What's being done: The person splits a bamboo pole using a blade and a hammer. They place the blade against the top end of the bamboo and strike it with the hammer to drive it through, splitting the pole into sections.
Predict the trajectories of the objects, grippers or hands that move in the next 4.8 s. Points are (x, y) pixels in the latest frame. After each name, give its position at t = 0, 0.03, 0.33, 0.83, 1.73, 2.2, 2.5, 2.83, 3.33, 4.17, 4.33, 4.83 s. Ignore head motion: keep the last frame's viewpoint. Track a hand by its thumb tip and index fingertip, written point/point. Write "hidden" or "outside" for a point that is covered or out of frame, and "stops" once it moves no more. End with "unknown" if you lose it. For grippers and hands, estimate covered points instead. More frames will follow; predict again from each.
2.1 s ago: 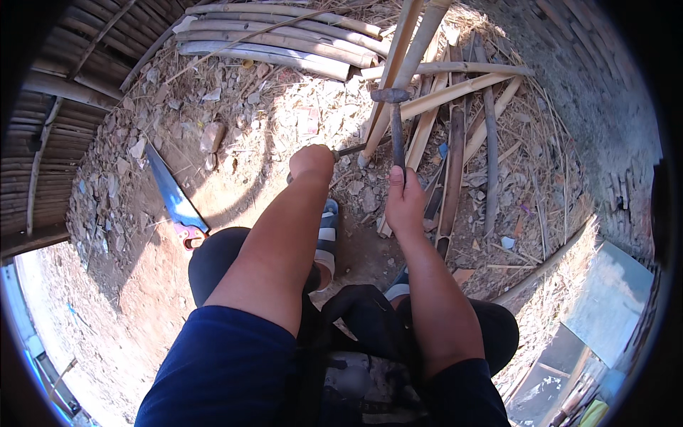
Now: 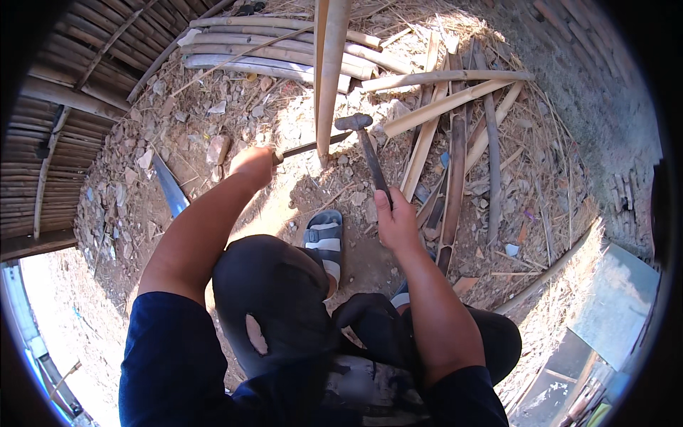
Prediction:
hammer with dark handle: (369, 156) (367, 158) (346, 162) (335, 164) (358, 161) (349, 172) (359, 165) (367, 156) (369, 157) (358, 158) (352, 171) (347, 178)
machete with wooden handle: (297, 149) (298, 152) (308, 148) (311, 151) (323, 168) (317, 160) stops
split bamboo pole: (329, 69) (324, 70) (350, 64) (342, 57) (476, 136) (399, 69) (403, 71) (406, 72) (395, 76) (387, 76) (396, 75) (386, 78)
left hand: (274, 167)/(268, 165) (277, 169)/(267, 169) (283, 165)/(280, 163) (286, 168)/(288, 167) (304, 179)/(304, 177) (300, 175)/(297, 171) (299, 174)/(298, 171) stops
right hand: (376, 192)/(381, 200) (374, 193)/(380, 201) (360, 192)/(370, 199) (342, 189)/(354, 198) (363, 194)/(368, 201) (357, 198)/(365, 207) (356, 198)/(364, 206) (363, 194)/(365, 204) (355, 195)/(362, 203) (355, 196)/(361, 202) (350, 203)/(358, 209) (352, 208)/(362, 215)

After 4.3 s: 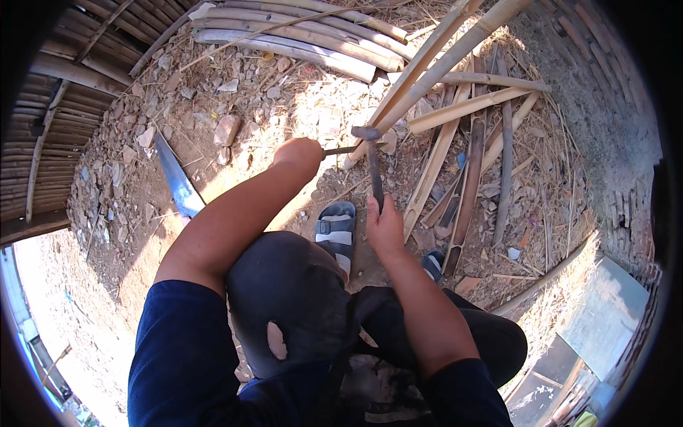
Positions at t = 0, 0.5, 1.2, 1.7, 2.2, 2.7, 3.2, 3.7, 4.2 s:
hammer with dark handle: (374, 164) (366, 171) (367, 161) (362, 160) (361, 155) (362, 155) (361, 157) (360, 157) (367, 160)
split bamboo pole: (425, 70) (414, 73) (399, 71) (385, 70) (393, 72) (383, 73) (389, 72) (386, 74) (381, 74)

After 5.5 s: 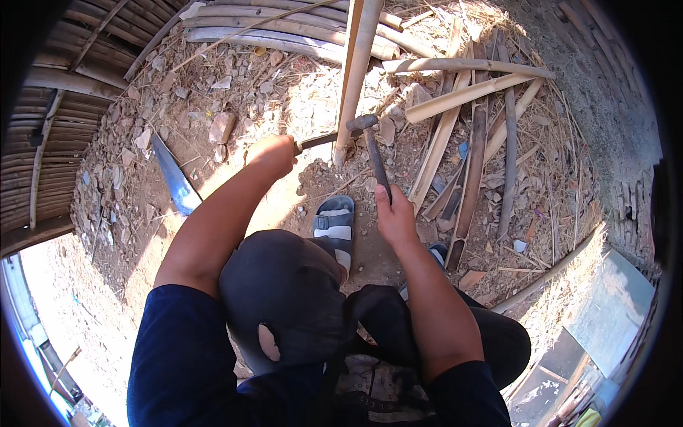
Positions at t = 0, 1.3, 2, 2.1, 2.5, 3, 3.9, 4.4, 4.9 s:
hammer with dark handle: (375, 154) (359, 171) (358, 171) (370, 156) (374, 154) (371, 148) (356, 163) (359, 159) (347, 172)
machete with wooden handle: (314, 142) (325, 155) (324, 152) (326, 153) (328, 152) (329, 153) (327, 157) (325, 155) (324, 162)
split bamboo pole: (356, 64) (417, 73) (413, 75) (423, 72) (429, 71) (430, 68) (429, 74) (400, 74) (438, 84)
left hand: (295, 161)/(286, 153) (305, 163)/(304, 160) (302, 163)/(303, 160) (303, 164)/(304, 162) (307, 166)/(306, 163) (306, 165)/(305, 162) (308, 170)/(306, 166) (304, 170)/(303, 166) (306, 176)/(304, 168)
right hand: (379, 186)/(383, 200) (365, 197)/(374, 208) (368, 203)/(373, 207) (374, 192)/(376, 197) (382, 189)/(384, 196) (373, 185)/(376, 194) (365, 194)/(372, 202) (368, 189)/(375, 197) (357, 199)/(366, 208)

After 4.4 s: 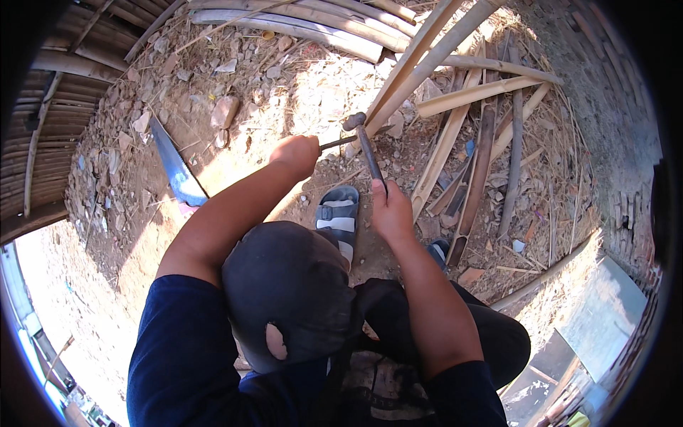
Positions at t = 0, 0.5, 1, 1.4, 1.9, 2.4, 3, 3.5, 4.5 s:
hammer with dark handle: (368, 151) (355, 163) (372, 154) (367, 164) (365, 164) (434, 145) (417, 139) (400, 148) (432, 149)
split bamboo pole: (414, 67) (452, 80) (430, 67) (421, 68) (428, 66) (407, 61) (414, 60) (378, 62) (425, 81)
left hand: (310, 158)/(309, 154) (312, 165)/(310, 157) (314, 160)/(311, 155) (310, 163)/(309, 157) (313, 167)/(314, 160) (307, 163)/(309, 156) (301, 164)/(305, 156) (299, 164)/(302, 159) (296, 172)/(301, 166)
right hand: (376, 181)/(382, 190) (364, 190)/(371, 201) (379, 186)/(383, 195) (373, 192)/(381, 201) (371, 194)/(379, 203) (426, 180)/(423, 182) (414, 167)/(417, 176) (407, 171)/(412, 184) (439, 173)/(431, 192)

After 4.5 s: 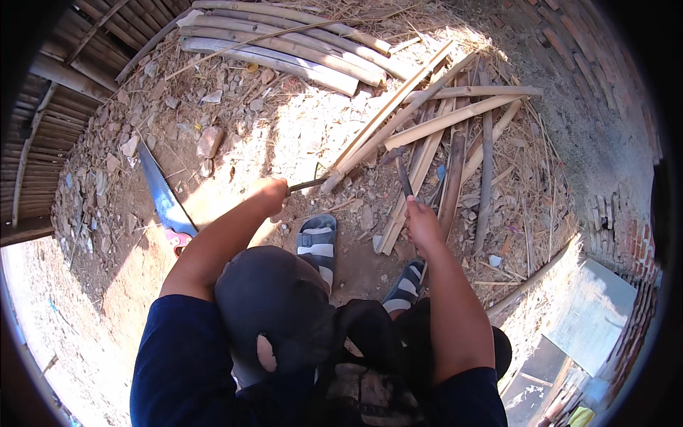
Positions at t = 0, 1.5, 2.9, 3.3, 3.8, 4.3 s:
hammer with dark handle: (403, 176) (577, 224) (543, 199) (547, 207) (512, 217) (453, 260)
machete with wooden handle: (304, 185) (432, 191) (463, 194) (489, 167) (462, 148) (464, 136)
split bamboo pole: (395, 114) (445, 133) stops
left hand: (276, 201)/(281, 196) (394, 219)/(386, 193) (451, 218)/(427, 208) (479, 175)/(477, 190) (472, 155)/(455, 164) (472, 135)/(460, 154)
right hand: (411, 198)/(403, 216) (568, 252)/(548, 259) (533, 234)/(518, 237) (522, 240)/(514, 243) (515, 252)/(511, 261) (469, 276)/(476, 275)

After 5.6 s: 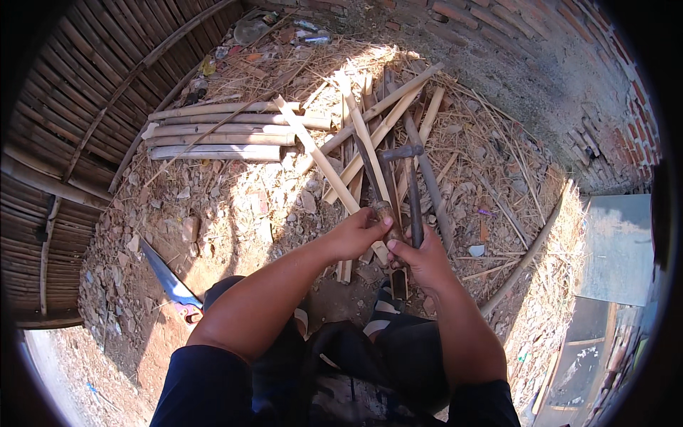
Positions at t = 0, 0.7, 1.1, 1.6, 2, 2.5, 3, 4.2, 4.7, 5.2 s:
hammer with dark handle: (412, 190) (430, 176) (418, 180) (431, 170) (479, 208) (485, 217) (505, 218) (458, 84) (476, 116) (461, 104)
machete with wooden handle: (376, 194) (395, 185) (387, 193) (410, 171) (431, 211) (455, 225) (467, 235) (329, 54) (349, 59) (337, 54)
whole greyish bamboo pole: (213, 153) (212, 148) (208, 154) (163, 128) (189, 172) (254, 269) (318, 273) (363, 377) (356, 369) (352, 358)
left hand: (389, 219)/(379, 224) (279, 173)/(276, 158) (277, 172)/(277, 164) (161, 117)/(142, 103) (62, 197)/(32, 170) (198, 293)/(113, 256) (334, 249)/(237, 157) (393, 353)/(429, 190) (386, 351)/(418, 173) (403, 342)/(412, 153)
right hand: (391, 241)/(406, 233) (413, 219)/(428, 217) (404, 223)/(419, 222) (409, 220)/(424, 217) (434, 256)/(448, 253) (444, 254)/(446, 249) (457, 267)/(468, 264) (402, 205)/(412, 178) (404, 206)/(411, 184) (399, 206)/(405, 180)

